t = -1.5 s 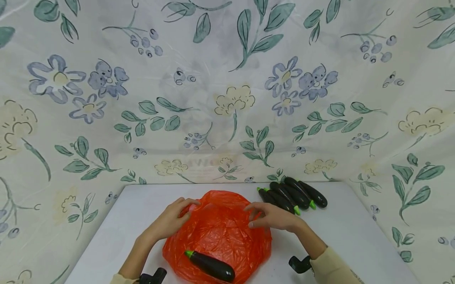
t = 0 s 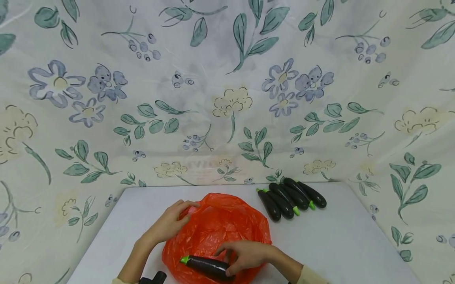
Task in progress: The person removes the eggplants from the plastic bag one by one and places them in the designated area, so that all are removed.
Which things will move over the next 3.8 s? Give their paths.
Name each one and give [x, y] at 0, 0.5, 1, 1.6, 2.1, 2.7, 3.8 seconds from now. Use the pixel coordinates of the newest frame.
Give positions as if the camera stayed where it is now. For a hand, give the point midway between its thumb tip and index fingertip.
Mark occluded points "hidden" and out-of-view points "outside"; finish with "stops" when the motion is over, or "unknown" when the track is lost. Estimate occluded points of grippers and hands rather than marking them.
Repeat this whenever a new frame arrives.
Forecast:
dark purple eggplant: [209, 267] [216, 252] [230, 233] [246, 211] [260, 203] [280, 189] [320, 188]
right hand: [211, 262] [219, 248] [232, 230] [245, 212] [257, 204] [278, 193] [318, 191]

